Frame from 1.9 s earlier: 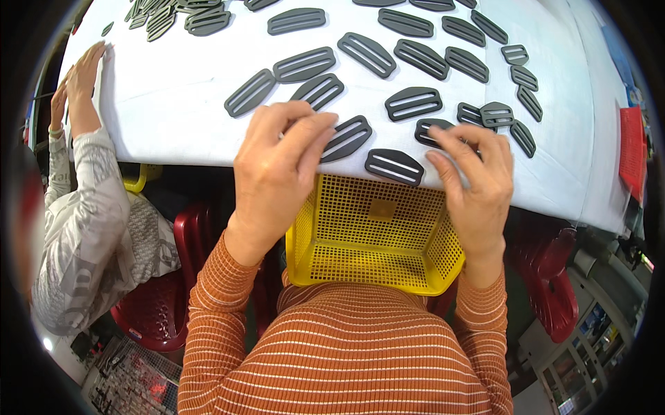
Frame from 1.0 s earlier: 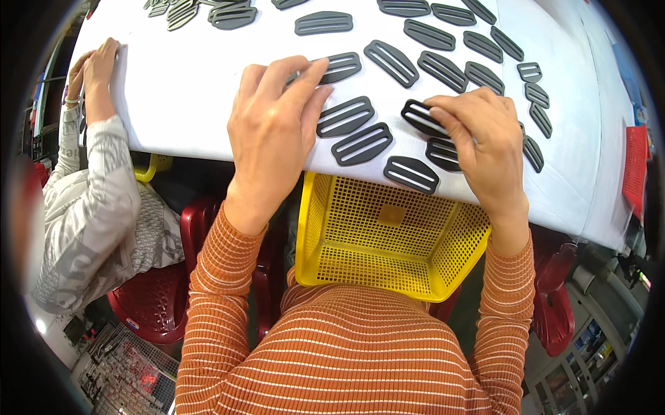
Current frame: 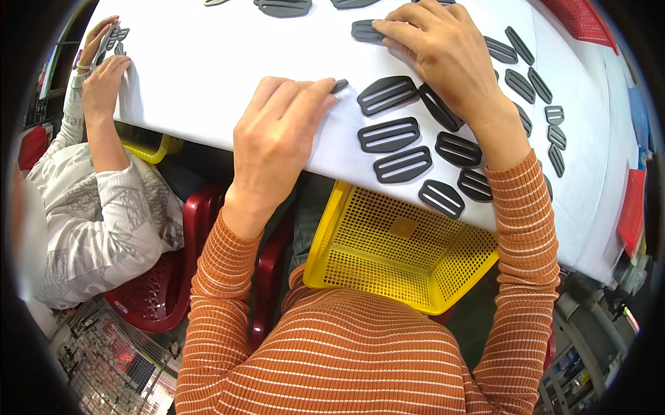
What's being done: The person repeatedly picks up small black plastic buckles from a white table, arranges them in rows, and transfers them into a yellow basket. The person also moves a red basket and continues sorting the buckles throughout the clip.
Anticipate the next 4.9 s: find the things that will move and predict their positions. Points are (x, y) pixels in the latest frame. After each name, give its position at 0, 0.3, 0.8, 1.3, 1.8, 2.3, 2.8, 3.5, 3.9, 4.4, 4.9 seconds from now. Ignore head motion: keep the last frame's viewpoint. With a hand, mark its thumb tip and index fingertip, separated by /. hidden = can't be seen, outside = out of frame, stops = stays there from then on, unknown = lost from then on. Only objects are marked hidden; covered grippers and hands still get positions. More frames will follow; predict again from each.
black plastic buckle: (335, 88) (331, 101) (325, 104) hidden hidden hidden hidden hidden hidden hidden hidden
black plastic buckle: (388, 95) (388, 95) (388, 95) (401, 96) hidden hidden hidden hidden hidden hidden hidden
black plastic buckle: (374, 31) (396, 51) (396, 53) (399, 51) hidden hidden hidden hidden hidden hidden hidden
black plastic buckle: (486, 102) (486, 102) (486, 102) (486, 102) (486, 102) (486, 102) (486, 102) (471, 129) (463, 136) stops
black plastic buckle: (547, 193) (547, 193) (547, 193) (547, 193) (547, 193) (547, 193) (547, 193) (547, 193) (547, 193) (547, 193) (542, 181)
black plastic buckle: hidden hidden hidden (514, 168) (507, 182) (507, 182) (485, 156) (456, 179) (460, 179) (463, 175) (469, 177)
black plastic buckle: hidden hidden hidden (518, 195) (518, 195) (518, 195) (502, 176) (488, 202) (489, 203) (492, 201) (500, 206)
left hand: (323, 101)/(333, 80) (313, 83)/(318, 66) (306, 39)/(333, 17) (418, 104)/(439, 63) (430, 188)/(457, 164) (436, 229)/(450, 215) (463, 161)/(481, 141) (458, 120)/(469, 111) (446, 184)/(471, 165) (448, 183)/(471, 162) (490, 132)/(522, 112)
right hand: (391, 48)/(384, 29) (421, 56)/(412, 38) (489, 133)/(485, 105) (422, 188)/(449, 132) (422, 228)/(431, 197) (467, 258)/(476, 245) (503, 185)/(512, 175) (532, 181)/(535, 173) (478, 213)/(492, 187) (458, 205)/(476, 174) (536, 190)/(549, 177)

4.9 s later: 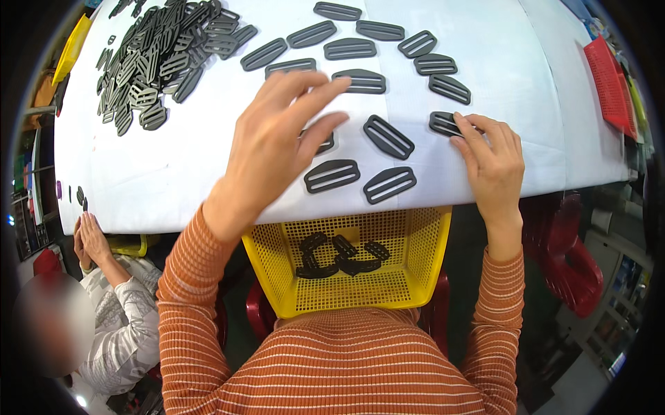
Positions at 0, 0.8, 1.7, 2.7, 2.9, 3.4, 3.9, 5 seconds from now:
black plastic buckle: (290, 68) (290, 68) (290, 68) (290, 68) (294, 72) (287, 84) stops
black plastic buckle: (349, 49) (351, 48) (357, 67) stops
black plastic buckle: (380, 30) (380, 30) (380, 30) (329, 7) (342, 16) (351, 16) stops
black plastic buckle: (417, 44) (417, 44) (414, 46) (382, 35) stops
black plastic buckle: (450, 89) (442, 119) (441, 95) stops
black plastic buckle: (263, 54) (263, 54) (263, 54) (263, 54) (263, 54) (268, 58) (275, 60) (264, 84)
left hand: (336, 120)/(349, 79) (345, 58)/(347, 41) (369, 6)/outside (280, 63)/(279, 50) (299, 86)/(299, 68) (261, 60)/(257, 49) (272, 71)/(272, 54) (298, 178)/(258, 67)
right hand: (455, 138)/(459, 116) (459, 114)/(453, 98) (427, 49)/(418, 33) (345, 14)/(338, 3) (356, 9)/(357, 7) (464, 31)/(456, 23) (485, 100)/(478, 88) (439, 140)/(453, 103)

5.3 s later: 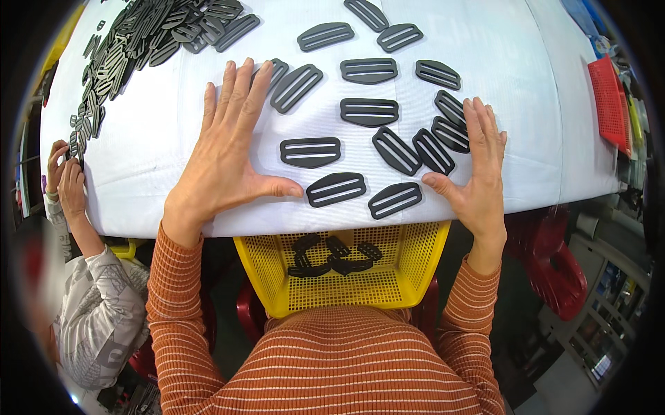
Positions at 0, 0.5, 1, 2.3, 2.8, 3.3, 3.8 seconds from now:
black plastic buckle: (310, 151) (314, 154) (322, 161) (335, 180) (335, 180) hidden hidden
black plastic buckle: (369, 112) (369, 112) (369, 112) (362, 131) (374, 115) hidden hidden
black plastic buckle: (296, 88) (323, 98) (327, 105) hidden (327, 120) hidden hidden
black plastic buckle: (437, 74) (437, 74) (439, 80) (458, 112) (442, 82) hidden hidden
black plastic buckle: (451, 108) (430, 103) (435, 104) (443, 122) (437, 105) hidden hidden
black plastic buckle: (451, 135) (442, 141) (438, 139) hidden hidden hidden hidden
black plastic buckle: (336, 189) (350, 178) (354, 182) (354, 182) (354, 182) hidden hidden
black plastic buckle: (270, 79) (292, 84) hidden hidden hidden hidden hidden
black plastic buckle: (325, 36) (325, 36) (325, 36) (325, 36) (351, 42) hidden hidden
black plastic buckle: (433, 151) (430, 159) (430, 168) hidden (437, 170) hidden hidden
left hand: (301, 207)/(268, 67) (328, 201)/(319, 67) (339, 161)/(351, 63) (366, 148)/(378, 123) (385, 86)/(385, 11) (377, 137)/(374, 93) (227, 147)/(232, 123)
right hand: (414, 183)/(463, 104) (386, 193)/(436, 88) (409, 150)/(410, 105) (391, 181)/(386, 143) (408, 124)/(439, 50) (380, 150)/(402, 90) (376, 204)/(370, 173)

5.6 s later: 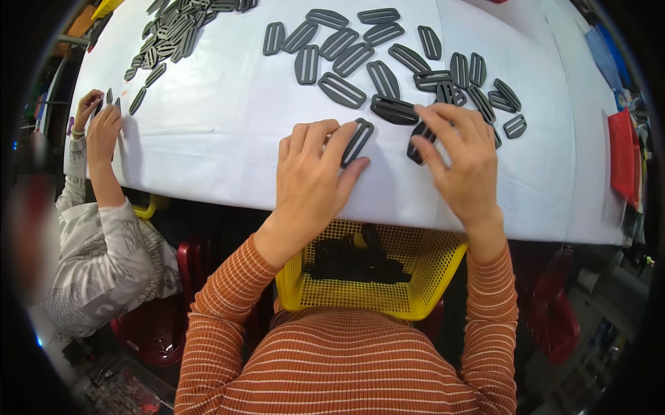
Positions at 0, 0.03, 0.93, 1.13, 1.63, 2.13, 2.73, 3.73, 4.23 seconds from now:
black plastic buckle: (354, 142) (356, 145) (355, 167) stops
black plastic buckle: (421, 142) (420, 142) hidden hidden (442, 158) (446, 189) stops
black plastic buckle: (342, 90) (342, 90) (342, 90) (347, 89) (341, 116) hidden hidden (352, 134) (352, 134)
black plastic buckle: (382, 80) (382, 80) (382, 80) (386, 80) (403, 125) (394, 134) (397, 145) stops
black plastic buckle: (449, 95) (449, 95) (449, 95) (449, 95) (449, 95) (448, 112) (471, 160) (478, 169) (478, 169)
black plastic buckle: (409, 58) (409, 58) (409, 58) (409, 58) (409, 58) (409, 58) (406, 54) (408, 104) (408, 104)
black plastic buckle: (433, 80) (433, 80) (433, 80) (433, 80) (433, 80) (433, 80) (433, 80) (415, 81) hidden
black plastic buckle: (429, 43) (429, 43) (429, 43) (429, 43) (429, 43) (429, 43) (429, 43) (439, 50) (450, 61)
left hand: (356, 161)/(359, 127) (354, 164)/(356, 129) (333, 139)/(344, 120) (333, 97)/(343, 75) (328, 109)/(338, 90) (382, 128)/(397, 114) (419, 89)/(428, 73) (405, 87)/(411, 75) (426, 71)/(429, 59)
right hand: (429, 142)/(428, 120) (423, 148)/(421, 127) (391, 119)/(395, 100) (387, 100)/(389, 80) (434, 184)/(446, 153) (439, 138)/(453, 114) (480, 170)/(481, 162) (444, 57)/(444, 57) (484, 122)/(491, 109)

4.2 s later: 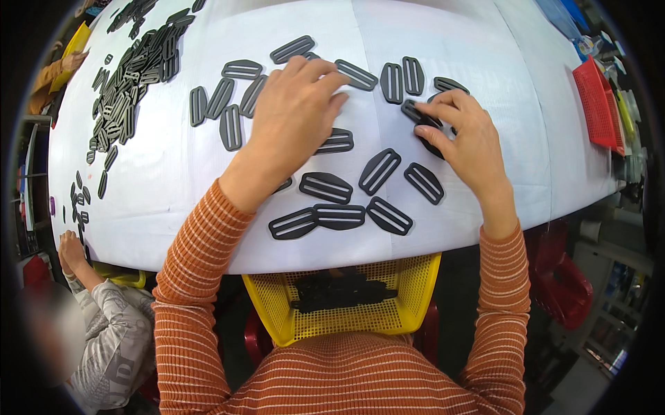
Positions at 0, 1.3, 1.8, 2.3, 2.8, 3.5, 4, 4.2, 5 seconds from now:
black plastic buckle: (294, 223) (294, 223) (294, 223) (294, 223) (294, 223) (294, 223) (291, 220) (296, 217) (287, 239)
black plastic buckle: (421, 114) (425, 139) (416, 151) (413, 146) stops
black plastic buckle: (392, 83) (382, 115) stops
black plastic buckle: (451, 85) (457, 71) (456, 70) (436, 76) stops
left hand: (341, 94)/(341, 79) (384, 124)/(394, 100) (398, 154)/(412, 137) (342, 117)/(362, 104) (318, 89)/(337, 76) (249, 116)/(260, 95) (294, 238)/(288, 207) (286, 230)/(289, 209) (271, 204)/(267, 178)
right hand: (421, 125)/(426, 108) (464, 89)/(462, 83) (469, 80)/(467, 70) (452, 69)/(447, 65) (447, 84)/(444, 69) (428, 147)/(427, 123) (397, 227)/(402, 205) (410, 216)/(413, 201) (340, 201)/(340, 187)

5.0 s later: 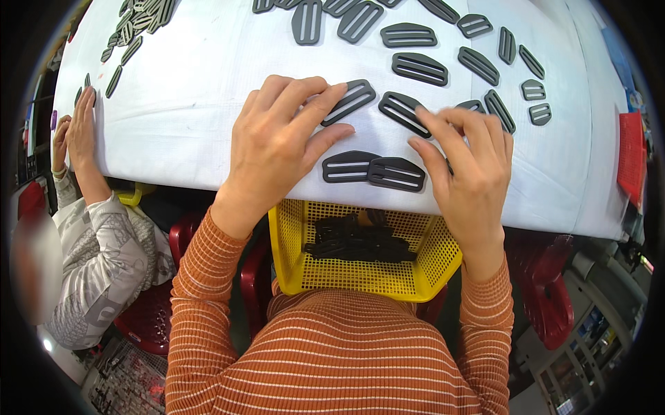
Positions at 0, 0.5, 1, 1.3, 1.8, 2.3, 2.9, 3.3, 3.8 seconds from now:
black plastic buckle: (347, 102) (349, 122) (336, 114) stops
black plastic buckle: (405, 114) (399, 133) stops
black plastic buckle: (498, 148) (498, 148) (498, 148) (498, 148) (485, 151) stops
black plastic buckle: (468, 109) (458, 123) (449, 138) (444, 126) stops
black plastic buckle: (419, 68) (419, 68) (419, 68) (426, 66) (428, 62) (416, 93) stops
black plastic buckle: (408, 35) (408, 35) (408, 35) (408, 35) (408, 35) (412, 30) (411, 56) stops
black plastic buckle: (499, 110) (499, 110) (499, 110) (499, 110) (499, 110) (491, 129) stops
black plastic buckle: (531, 61) (531, 61) (531, 61) (531, 61) (531, 61) (531, 61) (528, 56) (526, 53) (523, 49)
black plastic buckle: (474, 26) (474, 26) (474, 26) (474, 26) (474, 26) (474, 26) (474, 26) (459, 33) (456, 46)
black plastic buckle: (439, 9) (439, 9) (439, 9) (439, 9) (439, 9) (439, 9) (434, 9) (425, 34) (416, 37)
left hand: (334, 121)/(342, 88) (322, 123)/(331, 108) (358, 78)/(375, 63) (399, 69)/(418, 55) (410, 73)/(426, 55) (405, 41)/(410, 24) (427, 16)/outside (421, 18)/(415, 16) (475, 5)/(475, 0)
right hand: (418, 139)/(425, 123) (436, 138)/(434, 123) (452, 133)/(455, 125) (511, 149)/(521, 134) (498, 157)/(503, 145) (502, 129)/(500, 118) (491, 55)/(487, 44) (463, 33)/(461, 27) (503, 52)/(512, 56)

